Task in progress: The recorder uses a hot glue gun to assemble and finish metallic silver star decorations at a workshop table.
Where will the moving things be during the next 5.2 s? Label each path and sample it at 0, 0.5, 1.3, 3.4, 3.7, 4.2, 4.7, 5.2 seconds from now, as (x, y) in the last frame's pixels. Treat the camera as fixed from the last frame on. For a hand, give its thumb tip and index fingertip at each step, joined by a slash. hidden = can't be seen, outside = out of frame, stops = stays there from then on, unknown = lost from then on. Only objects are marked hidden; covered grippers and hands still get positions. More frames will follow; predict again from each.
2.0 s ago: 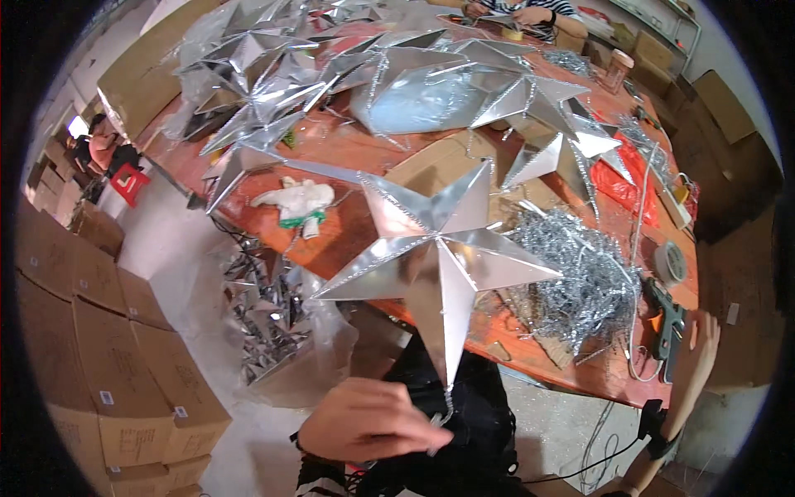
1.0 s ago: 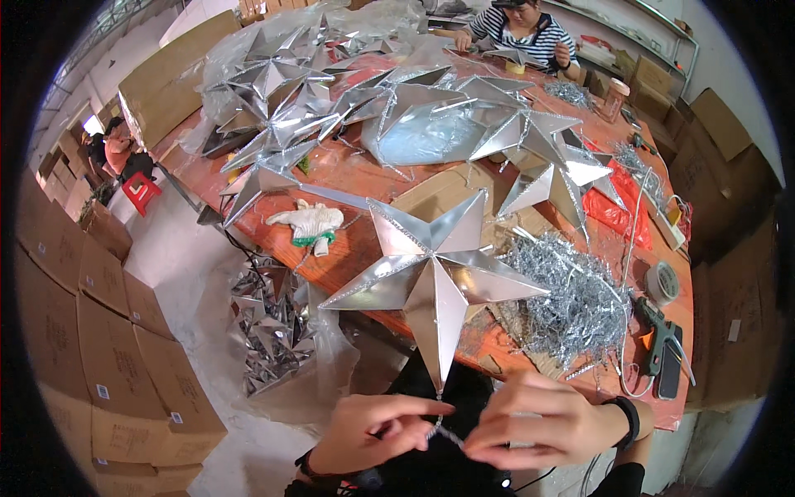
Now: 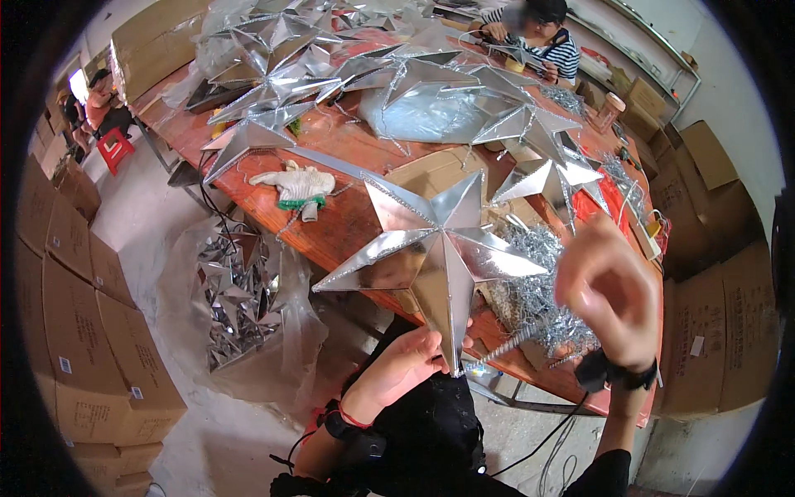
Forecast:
silver beaded trim strip: (509, 344) (456, 298) stops
left hand: (428, 333)/(457, 333) (429, 334)/(462, 323) (400, 295)/(417, 272) (427, 283)/(441, 250) unknown
right hand: (566, 301)/(562, 296) (458, 225)/(455, 219) (450, 228)/(449, 219) (459, 228)/(452, 220) (459, 229)/(451, 222) (460, 222)/(453, 211) (482, 201)/(471, 212) (478, 203)/(468, 211)

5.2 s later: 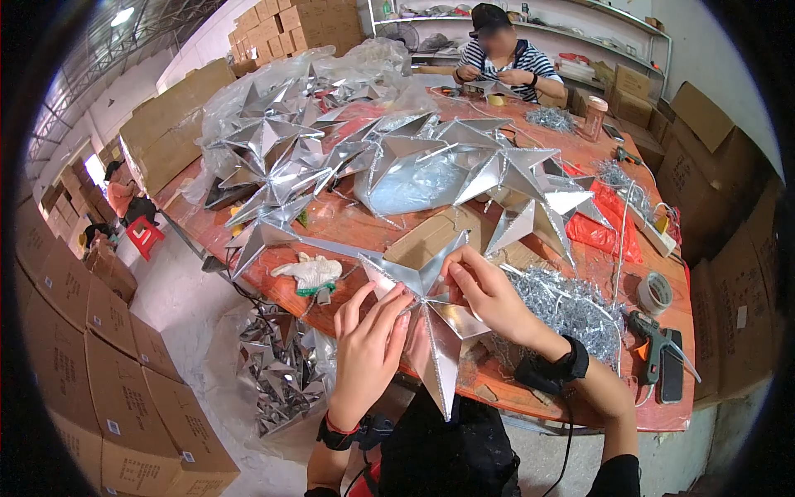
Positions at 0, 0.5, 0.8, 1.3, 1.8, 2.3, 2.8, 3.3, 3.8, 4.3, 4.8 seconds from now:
left hand: (403, 322)/(406, 298) (404, 321)/(409, 299) (406, 323)/(411, 299) (395, 321)/(392, 293) (375, 384)/(386, 378) (263, 390)/(253, 384) (306, 357)/(311, 347) (384, 372)/(409, 359) (375, 370)/(397, 364) (358, 361)/(388, 337) (308, 358)/(311, 341)
right hand: (452, 268)/(447, 277) (451, 269)/(445, 275) (450, 270)/(444, 274) (447, 271)/(441, 272) (494, 243)/(499, 255) (627, 195)/(626, 206) (669, 218)/(651, 249) (660, 225)/(653, 246) (510, 276)/(522, 279) (485, 306)/(481, 321) (501, 371)/(486, 361)

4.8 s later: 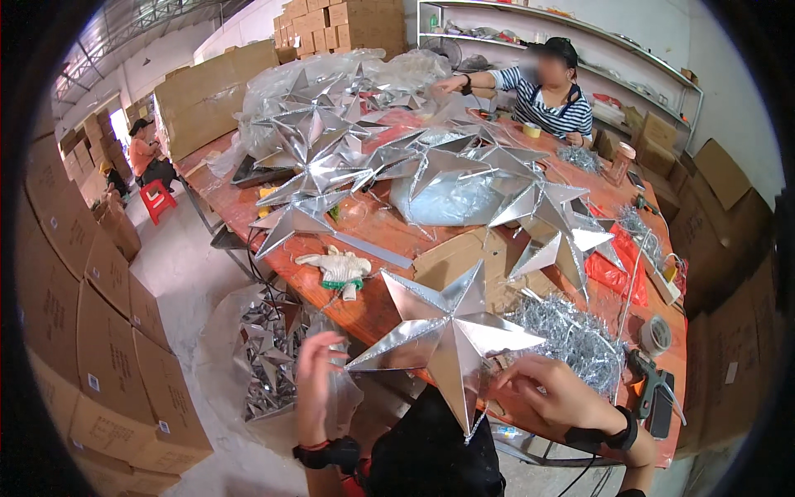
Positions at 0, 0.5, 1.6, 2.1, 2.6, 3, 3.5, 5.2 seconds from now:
large silver star decoration: (450, 318) (452, 316) (449, 315) (449, 316) (450, 316) (453, 319) (418, 321) (462, 320)
dark green hot glue gun: (647, 375) (647, 375) (647, 375) (647, 375) (647, 375) (645, 376) (643, 376) (672, 302)
silver beaded trim strip: (478, 421) (466, 433) stops
left hand: (324, 351)/(329, 334) (434, 334)/(439, 305) (436, 335)/(439, 312) unknown
right hand: (516, 385)/(504, 374) (529, 335)/(521, 333) (526, 338)/(519, 334) (527, 337)/(519, 334) (526, 336)/(518, 334) (614, 317)/(613, 313) (660, 375)/(664, 386) (657, 336)/(661, 328)

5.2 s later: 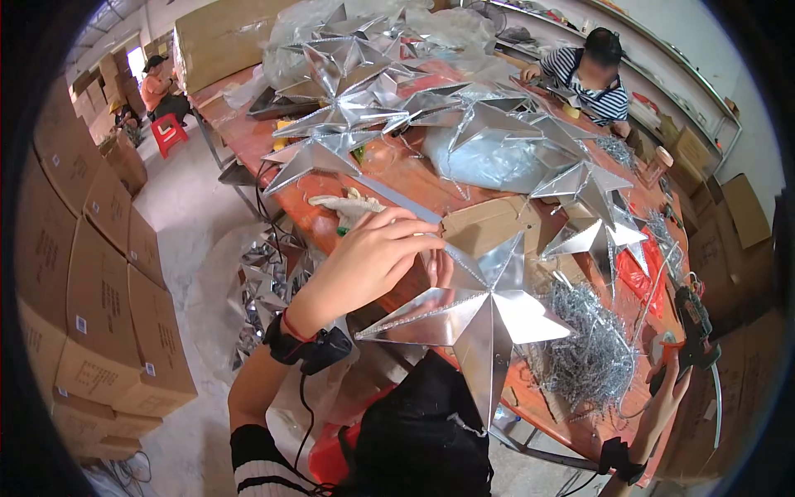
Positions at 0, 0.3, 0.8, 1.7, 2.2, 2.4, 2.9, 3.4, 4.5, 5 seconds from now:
left hand: (410, 254)/(436, 243) (409, 256)/(435, 246) (414, 256)/(439, 245) (425, 266)/(447, 255) (430, 273)/(452, 259) (433, 275)/(455, 263) (445, 278)/(458, 269) (453, 285)/(466, 276) unknown
right hand: (675, 356)/(677, 348) (674, 358)/(678, 348) (672, 355)/(670, 350) (672, 356)/(670, 351) (669, 358)/(667, 351) (671, 358)/(669, 352) (672, 359)/(670, 352) (670, 360)/(667, 353) (668, 360)/(666, 353) (664, 362)/(662, 359)

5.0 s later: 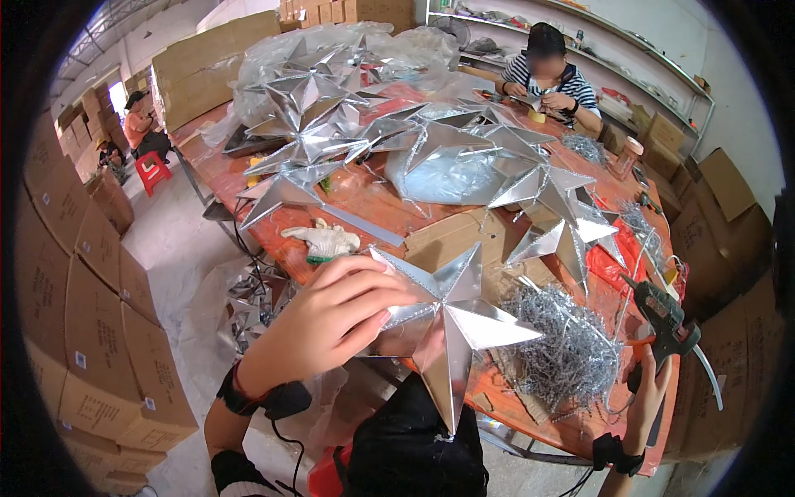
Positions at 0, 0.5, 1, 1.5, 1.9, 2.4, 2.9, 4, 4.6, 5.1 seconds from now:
dark green hot glue gun: (665, 321) (596, 282) (579, 274) (573, 277) (572, 277) (584, 284) (552, 426) (551, 407) (555, 364) (547, 354)
left hand: (384, 318)/(406, 304) (369, 299)/(362, 296) (409, 292)/(443, 283) (414, 299)/(440, 292) (416, 300)/(438, 295) (412, 344)/(409, 335) (417, 439)/(411, 438) (403, 419)/(402, 416) (396, 411)/(398, 409) (398, 413)/(405, 410)
right hand: (646, 351)/(645, 348) (584, 316)/(581, 311) (566, 311)/(568, 302) (561, 316)/(569, 293) (560, 318)/(569, 292) (570, 320)/(574, 301) (555, 450)/(557, 408) (543, 434)/(549, 400) (545, 395)/(560, 367) (539, 382)/(553, 357)

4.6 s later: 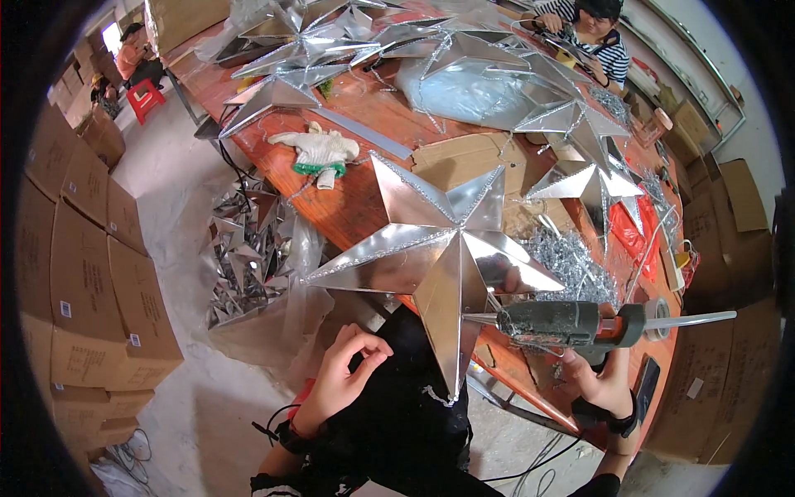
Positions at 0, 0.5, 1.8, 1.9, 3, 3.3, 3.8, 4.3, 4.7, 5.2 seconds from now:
dark green hot glue gun: (571, 326) (566, 313) (556, 276) (562, 283) (640, 342) stops
silver beaded trim strip: (436, 396) (436, 396) (436, 396) (436, 396) (424, 417) (432, 418) (437, 426) (454, 450) (470, 420) (495, 339)
left hand: (383, 355)/(385, 353) (385, 356)/(393, 353) (387, 368)/(398, 348) (399, 379)/(413, 352) (426, 442)/(446, 436) (428, 450)/(452, 447) (433, 470)/(452, 465) (429, 370)/(473, 370) (432, 362)/(462, 383) (432, 366)/(461, 384)
right hand: (555, 359)/(575, 330) (552, 344)/(571, 317) (552, 310)/(569, 275) (564, 317)/(582, 281) (649, 370)/(653, 362) (463, 488)/(458, 472) (445, 477)/(423, 470) outside outside/(544, 491) (526, 260)/(519, 255)

